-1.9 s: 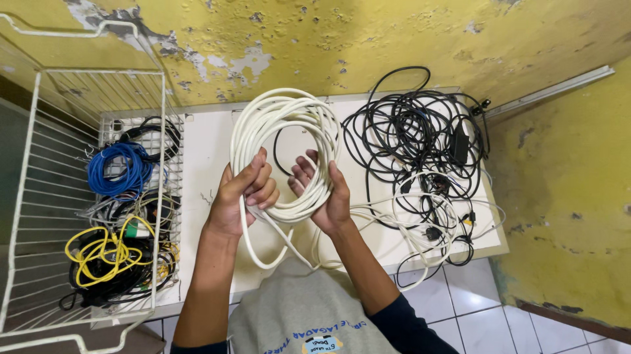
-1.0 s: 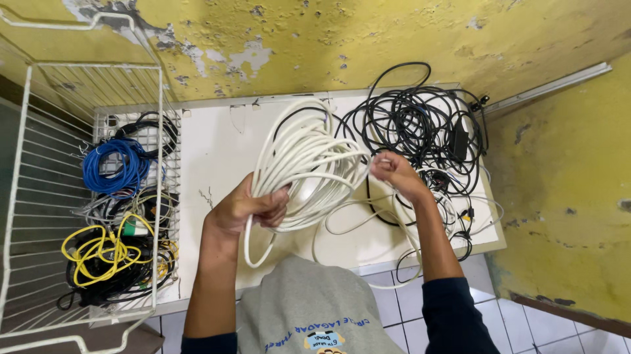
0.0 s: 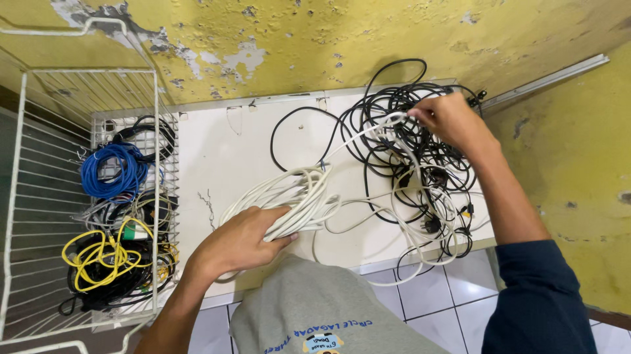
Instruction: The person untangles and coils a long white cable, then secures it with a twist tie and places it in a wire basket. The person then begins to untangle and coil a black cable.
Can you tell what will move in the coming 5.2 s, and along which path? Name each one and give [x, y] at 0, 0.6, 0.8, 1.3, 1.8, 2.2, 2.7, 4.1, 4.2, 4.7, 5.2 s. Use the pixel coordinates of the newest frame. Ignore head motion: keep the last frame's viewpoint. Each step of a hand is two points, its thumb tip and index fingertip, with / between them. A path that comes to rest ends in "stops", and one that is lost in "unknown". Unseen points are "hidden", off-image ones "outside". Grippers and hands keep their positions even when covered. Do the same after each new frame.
long white cable: [288, 202] [289, 214] [285, 215] [292, 211] [301, 177] [320, 169] [290, 153] [302, 166] [301, 166] [299, 189] [311, 167]
left hand: [293, 239]/[294, 218] [281, 247]/[281, 232] [280, 244]/[279, 235] [295, 246]/[292, 234] [306, 198]/[301, 202] [298, 155]/[319, 173] [279, 153]/[289, 153] [307, 196]/[307, 198] [306, 197]/[301, 201] [298, 219]/[295, 221] [306, 184]/[309, 190]
right hand: [416, 110]/[417, 107] [338, 215]/[338, 202] [342, 203]/[343, 200] [447, 76]/[442, 83] [464, 79]/[440, 81] [318, 237]/[295, 224] [308, 274]/[290, 259] [351, 163]/[338, 154] [349, 172]/[334, 158] [367, 181]/[365, 183] [322, 239]/[303, 174]

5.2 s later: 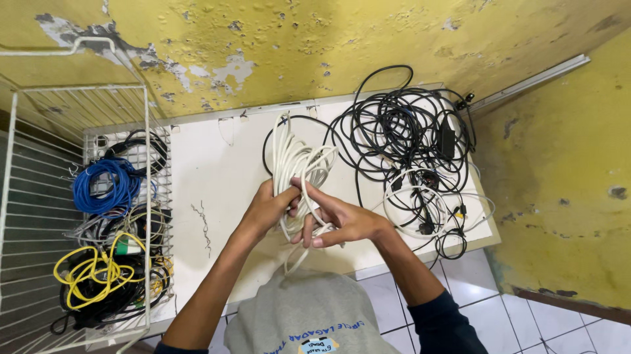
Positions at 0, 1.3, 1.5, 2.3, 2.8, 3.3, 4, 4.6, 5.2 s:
long white cable: [301, 172] [263, 152] [250, 133] [203, 131] [171, 132] [215, 149] [163, 179] [205, 200] [271, 202]
left hand: [297, 190]/[300, 195] [249, 140]/[260, 146] [228, 125]/[241, 129] [207, 133]/[213, 139] [166, 133]/[173, 140] [201, 159]/[216, 156] [112, 192]/[134, 195] [148, 234]/[176, 226] [281, 214]/[282, 221]
right hand: [313, 244]/[292, 180] [318, 225]/[314, 223] [289, 250]/[283, 240] [497, 204]/[480, 205] [587, 271]/[579, 267] [389, 201]/[418, 178] [372, 220]/[370, 217] [392, 181]/[400, 176] [316, 190]/[312, 184]

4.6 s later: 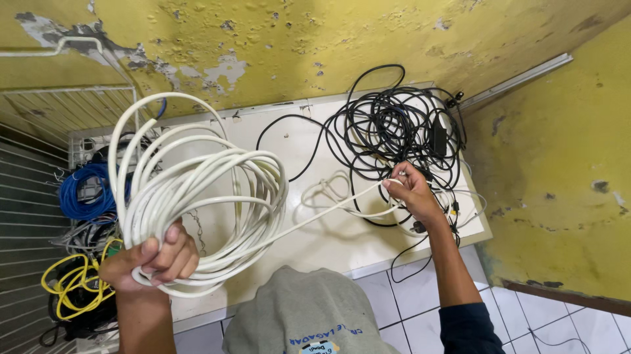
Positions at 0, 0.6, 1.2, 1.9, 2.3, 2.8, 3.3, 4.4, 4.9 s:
long white cable: [202, 208] [270, 209] [268, 207] [111, 170] [93, 180] [207, 202] [261, 205] [289, 219] [292, 215]
left hand: [145, 246]/[173, 237] [280, 221]/[280, 227] [270, 209]/[278, 220] [68, 180]/[92, 196] [29, 199]/[48, 217] [202, 211]/[213, 210] [247, 205]/[268, 203] [277, 257]/[284, 240] [283, 233]/[294, 220]
right hand: [388, 184]/[396, 178] [314, 195]/[310, 190] [309, 243]/[324, 210] [461, 198]/[461, 200] [484, 196]/[479, 200] [463, 149]/[459, 137] [293, 269]/[280, 249] [379, 164]/[362, 156] [391, 163]/[378, 166]

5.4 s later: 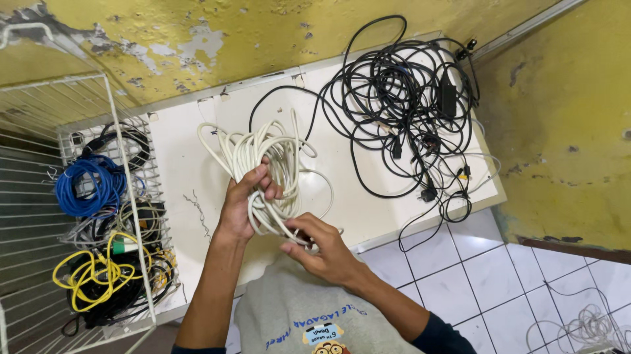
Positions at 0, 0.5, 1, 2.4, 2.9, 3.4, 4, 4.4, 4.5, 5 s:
long white cable: [261, 172] [250, 171] [268, 171] [257, 183] [262, 189] [271, 202] [264, 197] [207, 134] [192, 126] [157, 139]
left hand: [259, 167]/[266, 161] [246, 150]/[255, 148] [272, 183]/[275, 181] [246, 206]/[250, 209] [265, 208]/[273, 208] [268, 223]/[273, 221] [254, 212]/[279, 205] [231, 160]/[234, 161] [218, 148]/[223, 152] [102, 174]/[124, 178]
right hand: [288, 244]/[284, 223] [310, 284]/[294, 276] [311, 179]/[313, 141] [282, 189]/[301, 110] [280, 202]/[273, 105] [287, 182]/[274, 162] [276, 176]/[261, 148] [294, 170]/[304, 158] [268, 208]/[269, 190] [326, 194]/[325, 199]

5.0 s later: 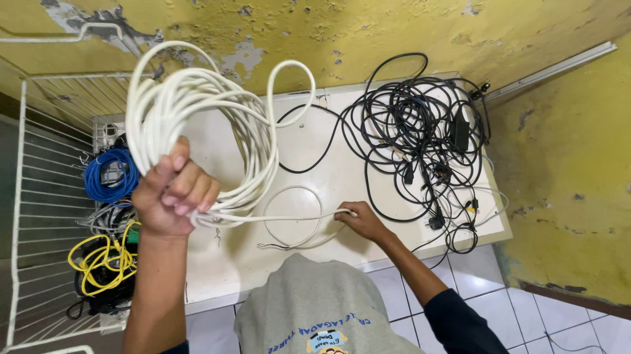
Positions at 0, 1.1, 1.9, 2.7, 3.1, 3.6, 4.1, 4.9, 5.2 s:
long white cable: [202, 140] [277, 177] [231, 167] [221, 171] [264, 194] [279, 177] [278, 188] [309, 185] [326, 188]
left hand: [166, 161]/[181, 168] [298, 200]/[300, 199] [212, 167]/[222, 183] [175, 193]/[189, 209] [246, 205]/[248, 219] [290, 191]/[298, 189] [294, 215]/[295, 211] [225, 168]/[225, 165] [214, 209]/[206, 204]
right hand: [339, 214]/[338, 219] [330, 170]/[322, 162] [320, 258]/[322, 261] [402, 198]/[404, 200] [396, 149]/[387, 136] [313, 212]/[309, 192] [300, 216]/[297, 167] [332, 181]/[334, 169] [351, 185]/[352, 174]

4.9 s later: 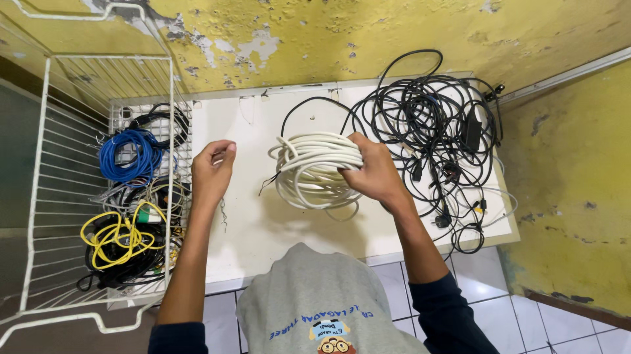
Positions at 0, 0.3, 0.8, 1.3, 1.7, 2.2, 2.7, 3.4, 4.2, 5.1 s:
long white cable: [317, 169] [334, 172] [332, 179] [333, 183] [331, 185] [331, 185] [332, 187] [325, 175] [308, 173] [304, 173]
thin wire twist tie: [222, 203] [218, 189] [217, 186] [222, 194] [216, 192] [220, 198] [220, 192] [317, 206] [332, 136] [330, 144]
left hand: [234, 151]/[234, 147] [222, 193]/[214, 187] [217, 193]/[214, 191] [221, 196]/[219, 194] [215, 197]/[218, 194] [219, 217]/[214, 197] [221, 208]/[221, 202] [315, 211]/[321, 197] [313, 171]/[316, 164] [309, 178]/[313, 187]
right hand: [341, 166]/[343, 154] [359, 171]/[361, 159] [354, 177]/[357, 168] [348, 181]/[353, 173] [346, 186]/[350, 174] [345, 188]/[349, 177] [346, 186]/[351, 175] [332, 184]/[342, 169] [325, 151]/[327, 150] [329, 145]/[321, 152]

